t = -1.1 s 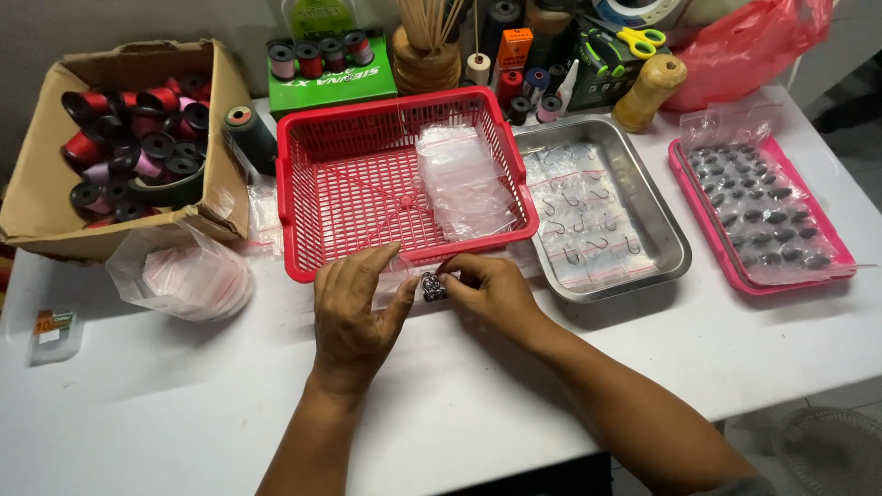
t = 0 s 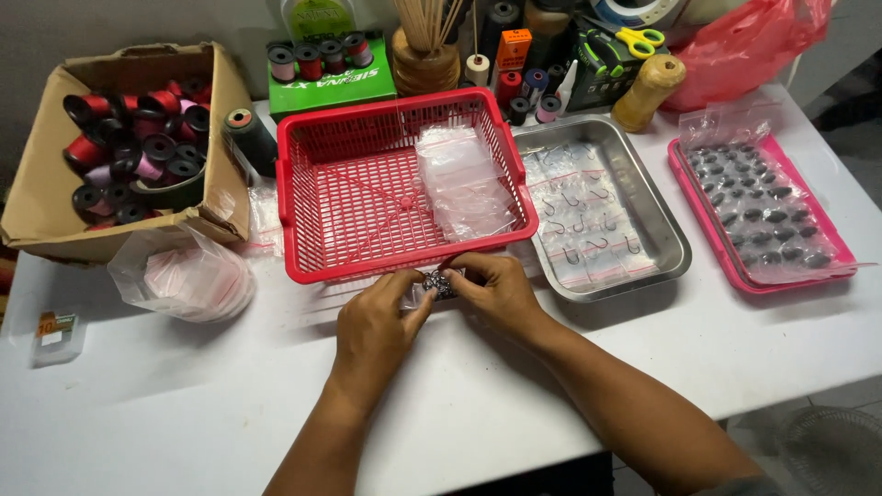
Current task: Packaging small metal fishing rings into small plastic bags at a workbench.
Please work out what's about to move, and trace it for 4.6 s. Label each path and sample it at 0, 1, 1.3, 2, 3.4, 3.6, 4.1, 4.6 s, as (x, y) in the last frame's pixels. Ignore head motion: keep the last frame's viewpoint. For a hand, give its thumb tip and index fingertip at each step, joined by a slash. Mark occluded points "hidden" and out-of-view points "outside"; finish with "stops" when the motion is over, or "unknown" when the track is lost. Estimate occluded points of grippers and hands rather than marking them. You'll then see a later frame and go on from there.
left hand: (435, 296)/(423, 282) (437, 296)/(435, 286) (439, 294)/(434, 283) (422, 278)/(426, 283) (390, 262)/(434, 274) (393, 258)/(440, 272) (396, 263)/(438, 276) (411, 268)/(449, 282)
right hand: (447, 275)/(440, 272) (447, 286)/(436, 278) (451, 281)/(441, 271) (455, 285)/(441, 261) outside (349, 393)/(342, 386) (463, 263)/(454, 256) (456, 273)/(452, 272)

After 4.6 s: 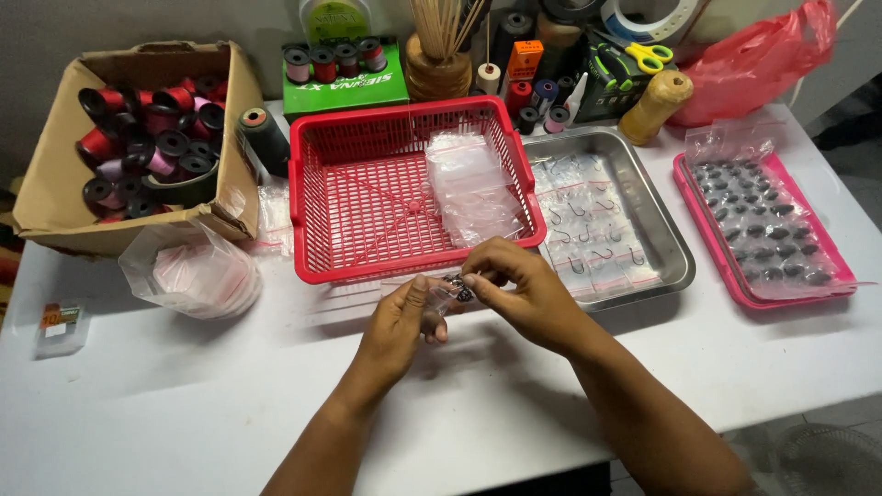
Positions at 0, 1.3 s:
left hand: (419, 272)/(456, 287) (441, 293)/(443, 287)

